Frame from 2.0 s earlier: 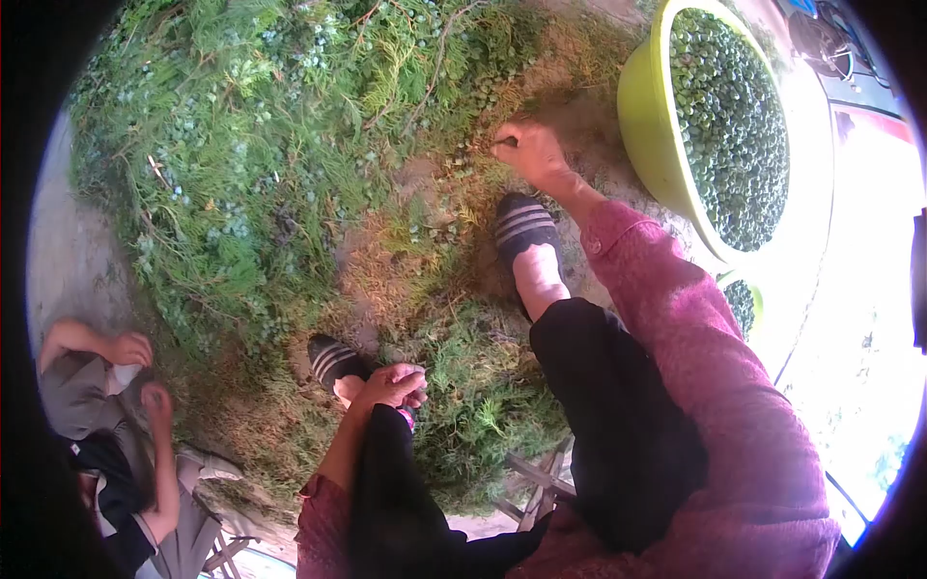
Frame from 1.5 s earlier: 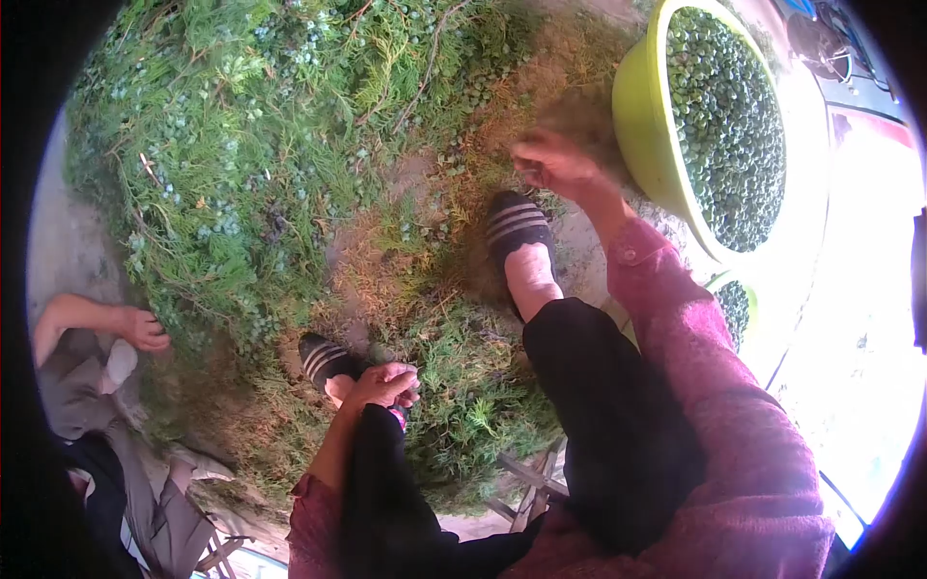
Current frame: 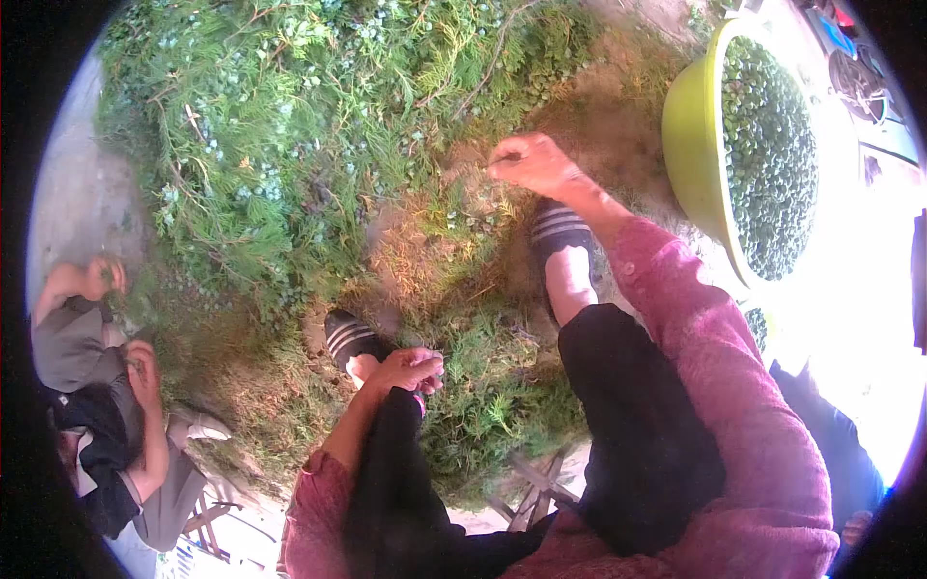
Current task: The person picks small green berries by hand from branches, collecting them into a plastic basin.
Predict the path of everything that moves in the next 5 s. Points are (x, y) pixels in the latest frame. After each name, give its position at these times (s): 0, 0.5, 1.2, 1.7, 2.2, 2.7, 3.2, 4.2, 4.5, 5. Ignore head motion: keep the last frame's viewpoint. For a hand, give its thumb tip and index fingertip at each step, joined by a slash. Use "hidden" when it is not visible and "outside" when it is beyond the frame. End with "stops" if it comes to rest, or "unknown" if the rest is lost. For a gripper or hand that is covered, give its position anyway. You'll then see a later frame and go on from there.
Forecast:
left hand: (436, 362)/(440, 361) (439, 361)/(442, 360) (438, 360)/(442, 360) (438, 360)/(443, 360) (457, 366)/(451, 350) (482, 310)/(485, 262) (472, 352)/(476, 308) (446, 283)/(444, 271) (427, 269)/(425, 260) (422, 275)/(418, 271)
right hand: (495, 170)/(491, 163) (512, 173)/(515, 177) (479, 199)/(490, 192) (500, 188)/(505, 193) (510, 197)/(510, 207) (501, 219)/(499, 211) (477, 252)/(477, 241) (476, 233)/(476, 221) (460, 215)/(463, 214) (452, 230)/(456, 213)

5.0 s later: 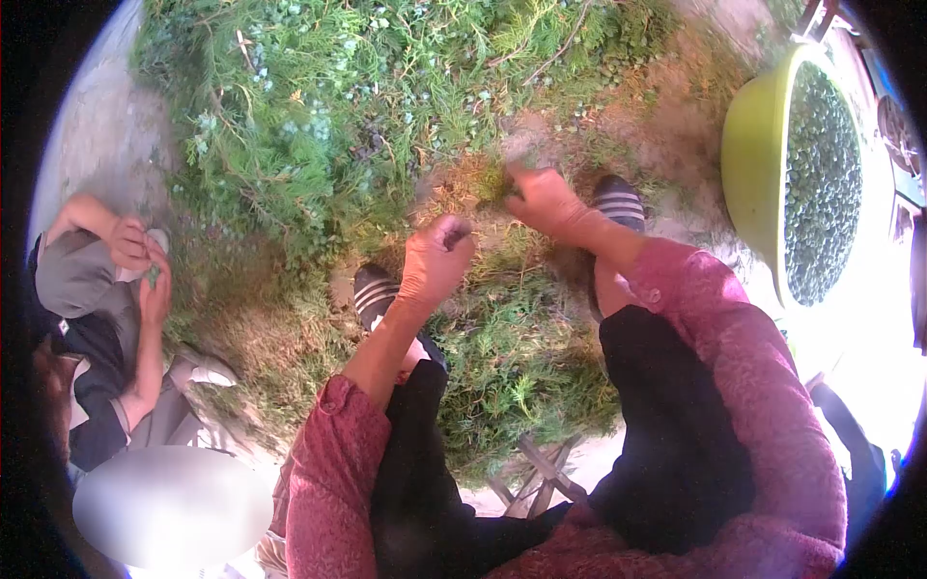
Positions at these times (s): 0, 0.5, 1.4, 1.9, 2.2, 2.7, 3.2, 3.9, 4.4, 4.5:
green cypress foliage clump: hidden hidden hidden hidden hidden hidden outside outside (440, 241) (474, 256)
left hand: (472, 239)/(468, 234) (559, 275)/(554, 242) (548, 297)/(536, 313) outside outside outside (574, 539)/(596, 506) (583, 507)/(596, 467) (593, 500)/(610, 460) (586, 504)/(604, 464)
right hand: (509, 197)/(514, 180) (520, 209)/(512, 219) (574, 289)/(568, 282) (809, 431)/(805, 423) (758, 456)/(768, 436) (752, 340)/(763, 296) (636, 8)/(676, 12) (530, 31)/(524, 34) (493, 241)/(493, 236) (517, 214)/(507, 195)

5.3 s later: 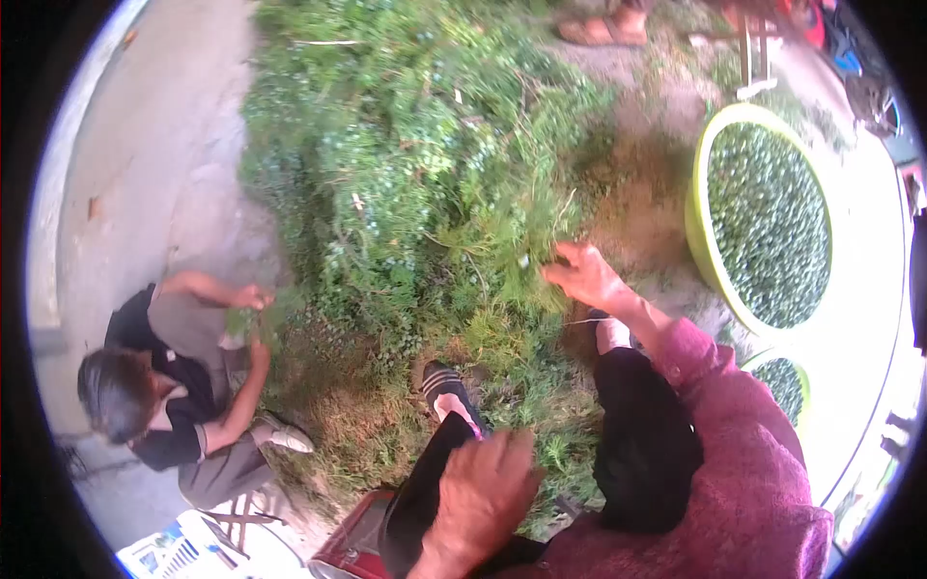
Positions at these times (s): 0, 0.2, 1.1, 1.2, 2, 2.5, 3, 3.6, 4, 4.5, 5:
forked cypress branch with berries: (529, 249) (490, 310) (393, 460) (387, 478) (319, 528) (314, 556) (320, 535) (364, 468) (342, 477) (346, 510) (345, 486)
left hand: (532, 473)/(522, 437) (484, 463)/(428, 412) (272, 446)/(285, 408) (268, 452)/(281, 422) (255, 515)/(277, 536) (254, 542)/(282, 570) (245, 552)/outside (385, 488)/(355, 441) (364, 496)/(346, 459) (298, 486)/(319, 483) (260, 458)/(266, 458)
right hand: (549, 270)/(558, 270) (547, 325)/(556, 313) (496, 472)/(494, 444) (488, 477)/(483, 448) (388, 554)/(390, 531) (433, 507)/(417, 481) (388, 491)/(385, 459) (411, 515)/(434, 468) (399, 517)/(395, 475) (387, 497)/(379, 495) (401, 541)/(412, 531)

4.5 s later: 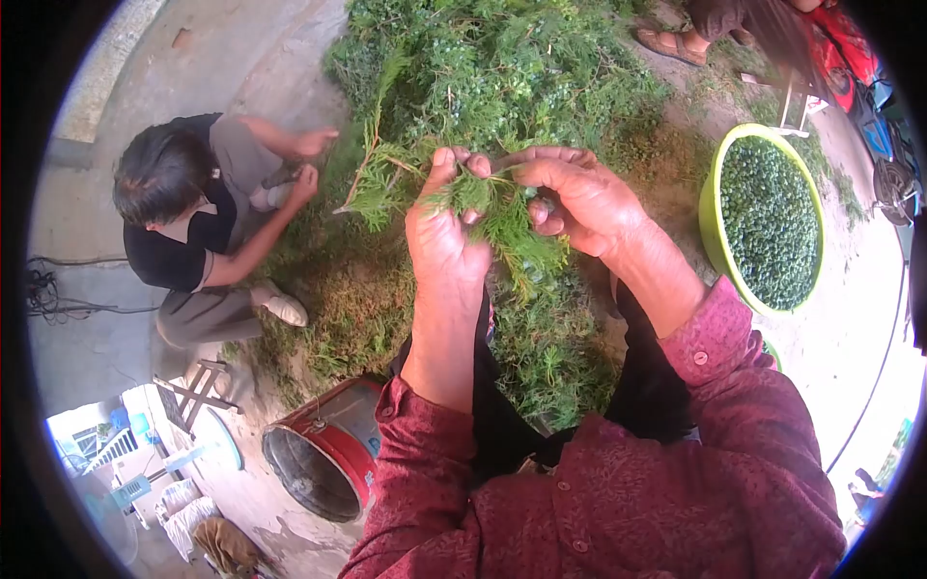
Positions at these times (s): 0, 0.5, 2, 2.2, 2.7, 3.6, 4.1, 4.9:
forked cypress branch with berries: (463, 191) (441, 209) (467, 193) (459, 191) (463, 193) (466, 200) (444, 194) (463, 176)
left hand: (438, 154)/(455, 159) (378, 160)/(383, 163) (421, 148)/(425, 155) (421, 155)/(432, 150) (422, 156)/(431, 157) (432, 164)/(444, 168) (417, 172)/(428, 169) (425, 170)/(435, 169)
right hand: (519, 168)/(510, 170) (533, 184)/(535, 189) (534, 166)/(522, 176) (534, 163)/(524, 163) (517, 173)/(518, 181) (503, 200)/(500, 180) (502, 236)/(508, 262) (489, 242)/(498, 223)

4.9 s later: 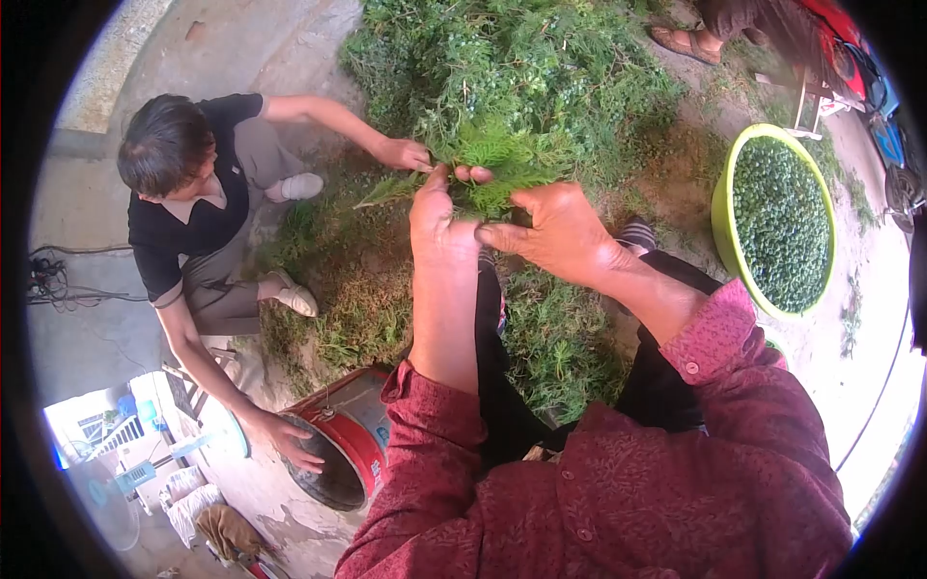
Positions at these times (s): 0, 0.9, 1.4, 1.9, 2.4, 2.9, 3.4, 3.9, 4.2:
forked cypress branch with berries: (478, 166) (337, 348) hidden hidden hidden hidden hidden hidden hidden
thin cypress branch with berries: hidden hidden hidden hidden hidden hidden hidden (560, 191) (547, 170)
left hand: (440, 161)/(451, 160) (313, 347)/(316, 341) (420, 408)/(422, 409) (419, 302)/(420, 298) (527, 239)/(526, 229) (532, 240)/(533, 216) (536, 227)/(538, 220) (550, 206)/(546, 202) (546, 188)/(547, 194)
right hand: (503, 232)/(512, 213) (820, 316)/(804, 315) (794, 405)/(790, 405) (752, 309)/(753, 310) (587, 206)/(583, 207) (559, 233)/(565, 227) (551, 226)/(555, 230) (568, 199)/(572, 200) (545, 210)/(549, 207)

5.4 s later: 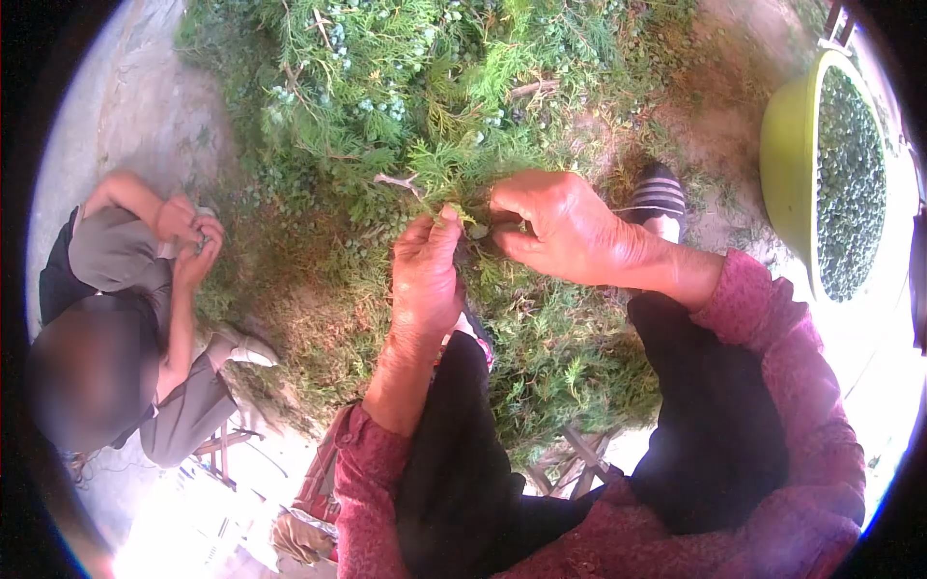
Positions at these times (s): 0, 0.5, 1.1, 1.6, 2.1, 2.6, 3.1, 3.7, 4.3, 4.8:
thin cypress branch with berries: (452, 195) (457, 197) (434, 227) (432, 225) (425, 232) (428, 222) (431, 227) hidden hidden hidden
small green cypress sprig: hidden hidden hidden hidden hidden hidden hidden (522, 266) (461, 252) (370, 216)
left hand: (449, 207)/(462, 204) (455, 204)/(465, 212) (395, 214)/(415, 204) (406, 220)/(426, 214) (357, 229)/(372, 220) (382, 236)/(377, 226) (356, 232)/(367, 218) (528, 282)/(520, 229) (466, 272)/(464, 278) (373, 232)/(383, 240)
right hand: (511, 236)/(508, 211) (510, 232)/(511, 210) (551, 208)/(537, 213) (469, 243)/(489, 252) (546, 194)/(527, 200) (539, 200)/(518, 182) (521, 263)/(512, 248) (518, 252)/(519, 261) (564, 248)/(571, 265) (557, 231)/(563, 248)

